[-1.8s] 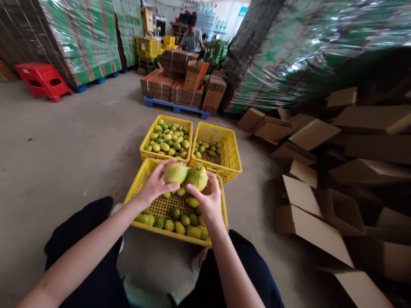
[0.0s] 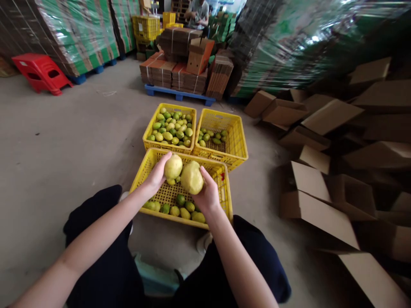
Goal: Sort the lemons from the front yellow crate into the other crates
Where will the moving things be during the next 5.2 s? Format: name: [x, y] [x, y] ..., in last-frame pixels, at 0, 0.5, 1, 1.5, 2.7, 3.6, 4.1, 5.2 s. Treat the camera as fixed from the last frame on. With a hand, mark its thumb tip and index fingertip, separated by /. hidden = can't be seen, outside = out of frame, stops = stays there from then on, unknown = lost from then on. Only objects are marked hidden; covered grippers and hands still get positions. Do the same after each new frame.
small green-yellow lemon: [173, 166] [168, 164] [169, 167] [173, 183] [173, 168] [182, 166] [175, 164] [183, 168]
large bumpy yellow lemon: [192, 178] [198, 175] [201, 179] [196, 194] [200, 176] [198, 172] [195, 174] [205, 178]
left hand: [171, 152]/[176, 155] [164, 147]/[177, 155] [170, 152]/[173, 156] [180, 169]/[185, 182] [172, 160]/[177, 163] [179, 165]/[178, 159] [178, 155]/[180, 159] [190, 183]/[182, 158]
right hand: [199, 165]/[190, 166] [207, 163]/[195, 164] [219, 162]/[197, 165] [199, 178]/[188, 183] [204, 168]/[194, 168] [196, 174]/[203, 167] [200, 178]/[196, 169] [196, 183]/[204, 172]

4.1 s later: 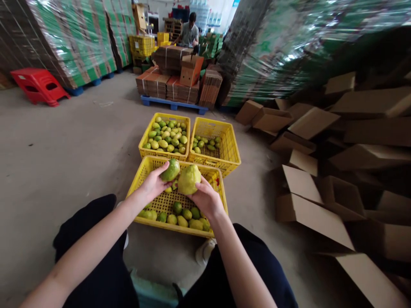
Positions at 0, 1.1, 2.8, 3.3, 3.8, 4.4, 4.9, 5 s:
large bumpy yellow lemon: [189, 180] [198, 183] [220, 195] [214, 194] [181, 222] hidden hidden hidden
left hand: [173, 161]/[175, 166] [184, 188]/[176, 164] unknown
right hand: [194, 183]/[190, 175] [190, 188]/[197, 177] [226, 186]/[219, 187] [219, 186]/[212, 188] [181, 209]/[178, 213] [188, 190]/[194, 184] [169, 192]/[172, 183] [177, 190]/[179, 181]

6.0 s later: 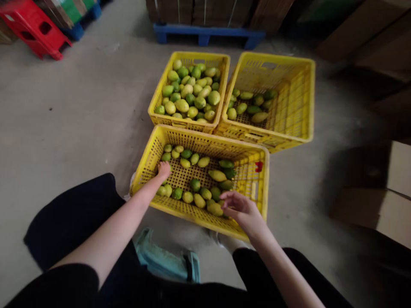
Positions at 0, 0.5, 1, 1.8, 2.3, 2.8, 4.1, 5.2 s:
large yellow-green lemon: hidden [234, 200] [251, 211] [247, 213] [231, 212] [227, 214] [213, 203] [214, 199]
pale yellow-green lemon: hidden hidden hidden hidden [176, 176] [191, 190] [175, 183] [170, 182]
left hand: [176, 175]/[173, 172] [225, 184]/[232, 178] [169, 196]/[172, 191] [167, 191]/[163, 188] [180, 183]/[176, 175] [193, 213]/[194, 174] [178, 166]/[185, 173] [173, 168]/[187, 178]
right hand: [220, 212]/[218, 203] [234, 191]/[231, 185] [248, 197]/[247, 195] [241, 201]/[244, 198] [230, 213]/[231, 200] [205, 223]/[232, 189] [229, 196]/[215, 188] [220, 180]/[200, 189]

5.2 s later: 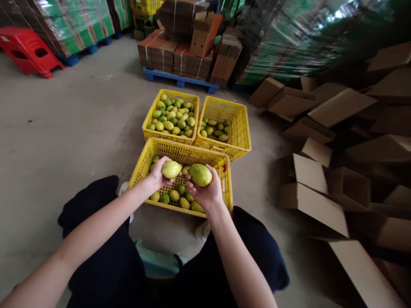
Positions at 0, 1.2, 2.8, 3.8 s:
large yellow-green lemon: [200, 175] [202, 174] [190, 174] [213, 180]
pale yellow-green lemon: [171, 169] [158, 160] [175, 167] [180, 239]
left hand: [172, 159]/[182, 166] [161, 147]/[167, 150] [178, 160]/[178, 158] [195, 240]/[197, 248]
right hand: [203, 163]/[192, 169] [206, 159]/[196, 162] [187, 168]/[189, 168] [218, 164]/[217, 169]

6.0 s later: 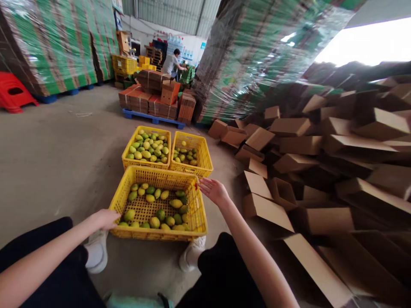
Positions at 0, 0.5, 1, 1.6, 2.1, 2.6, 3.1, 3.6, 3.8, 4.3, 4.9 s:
dark green lemon: [161, 215] [161, 215] [161, 215] [165, 206] [192, 204] [190, 197] [185, 182] [180, 181] [178, 176] [176, 177] [176, 180]
smooth light green lemon: hidden hidden hidden hidden hidden hidden [156, 160] [160, 181] stops
left hand: [117, 225]/[120, 222] [125, 209]/[128, 213] [140, 218]/[139, 220] [134, 211]/[132, 210] [138, 218]/[140, 216] [141, 213]/[140, 210] [159, 171]/[156, 158] [165, 191]/[157, 175] [165, 192]/[157, 174] [161, 186]/[157, 169] [157, 179]/[157, 174]
right hand: [209, 180]/[204, 176] [195, 191]/[195, 191] [175, 217]/[178, 219] [163, 211]/[164, 206] [193, 191]/[184, 200] [192, 188]/[186, 193] [187, 179]/[185, 179] [175, 186]/[182, 172] [174, 183]/[178, 170] [170, 186]/[180, 170] [180, 173]/[173, 176]

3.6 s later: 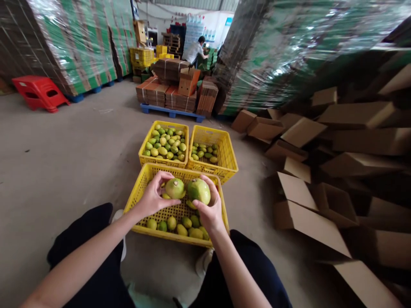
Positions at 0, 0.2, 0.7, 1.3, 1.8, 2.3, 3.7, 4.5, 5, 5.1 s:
dark green lemon: [198, 192] [196, 186] [194, 188] [194, 189] [189, 185] [193, 194] [183, 193] [187, 190] [193, 183] [191, 182]
smooth light green lemon: [175, 188] [174, 189] [172, 185] [175, 187] [168, 180] [164, 183] [163, 185] [169, 187] [173, 178] [172, 177]
left hand: [181, 201]/[171, 182] [180, 203]/[172, 181] [176, 196]/[171, 175] [172, 188]/[172, 180] [163, 176]/[171, 174] [167, 170]/[172, 179] [165, 172]/[171, 178] [176, 181]/[173, 181] [176, 190]/[177, 168] [174, 184]/[176, 169]
right hand: [192, 198]/[202, 179] [191, 195]/[196, 176] [187, 197]/[199, 179] [199, 181]/[190, 182] [195, 182]/[191, 179] [196, 181]/[188, 185] [178, 196]/[180, 184] [183, 186]/[185, 187] [184, 192]/[197, 179] [187, 190]/[195, 180]

